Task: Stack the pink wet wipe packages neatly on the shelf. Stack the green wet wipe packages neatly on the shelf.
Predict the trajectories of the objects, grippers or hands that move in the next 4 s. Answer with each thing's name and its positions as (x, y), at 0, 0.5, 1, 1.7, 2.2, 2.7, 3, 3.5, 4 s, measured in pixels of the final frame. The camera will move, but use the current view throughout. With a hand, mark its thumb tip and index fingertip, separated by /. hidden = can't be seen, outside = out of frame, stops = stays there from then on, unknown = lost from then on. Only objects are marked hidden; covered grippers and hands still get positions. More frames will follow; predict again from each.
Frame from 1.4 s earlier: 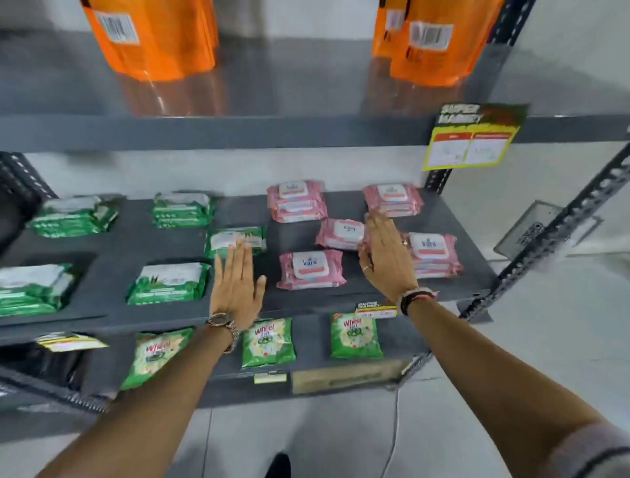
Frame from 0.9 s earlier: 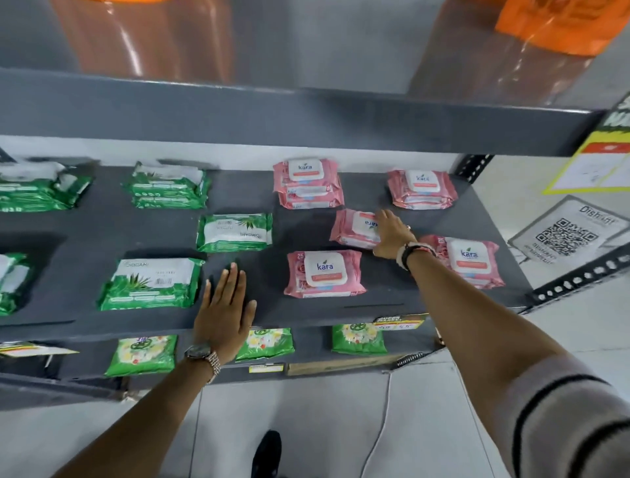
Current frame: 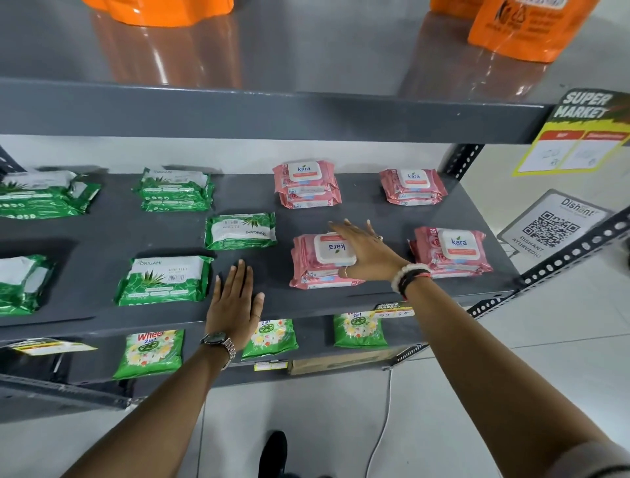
green wet wipe pack: (241, 232) (241, 232) (241, 232) (241, 232) (241, 232) (228, 230) (165, 247) (145, 269) (149, 275)
left hand: (261, 290)/(246, 274) (260, 292)/(247, 275) (259, 293)/(247, 274) (261, 295)/(247, 270) (117, 293)/(99, 267) (117, 313)/(96, 279) stops
right hand: (341, 272)/(332, 226) (310, 234)/(347, 212) (349, 262)/(319, 231) (322, 271)/(332, 235) (254, 252)/(253, 213) (241, 243)/(235, 208) (178, 265)/(176, 225) (143, 280)/(136, 249) (176, 256)/(125, 244)

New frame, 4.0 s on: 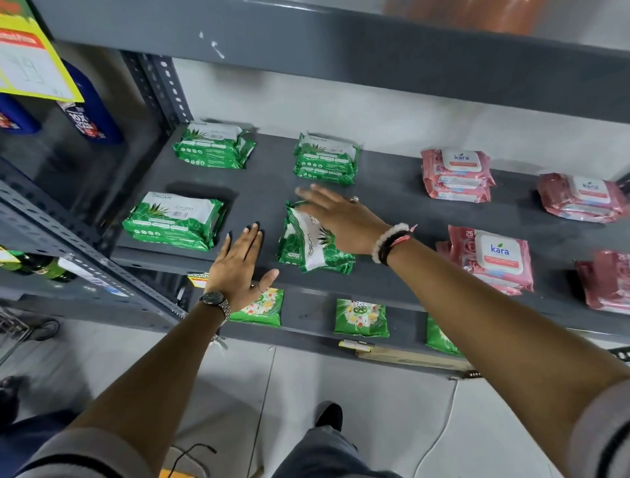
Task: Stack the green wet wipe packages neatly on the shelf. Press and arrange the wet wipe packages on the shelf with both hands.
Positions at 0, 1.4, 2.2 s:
green wet wipe pack: (313, 239) (327, 235) (327, 235)
left hand: (275, 268)/(259, 232) (318, 228)/(309, 194) (346, 229)/(335, 203)
right hand: (343, 226)/(299, 206) (396, 219)/(418, 190) (466, 235)/(474, 215)

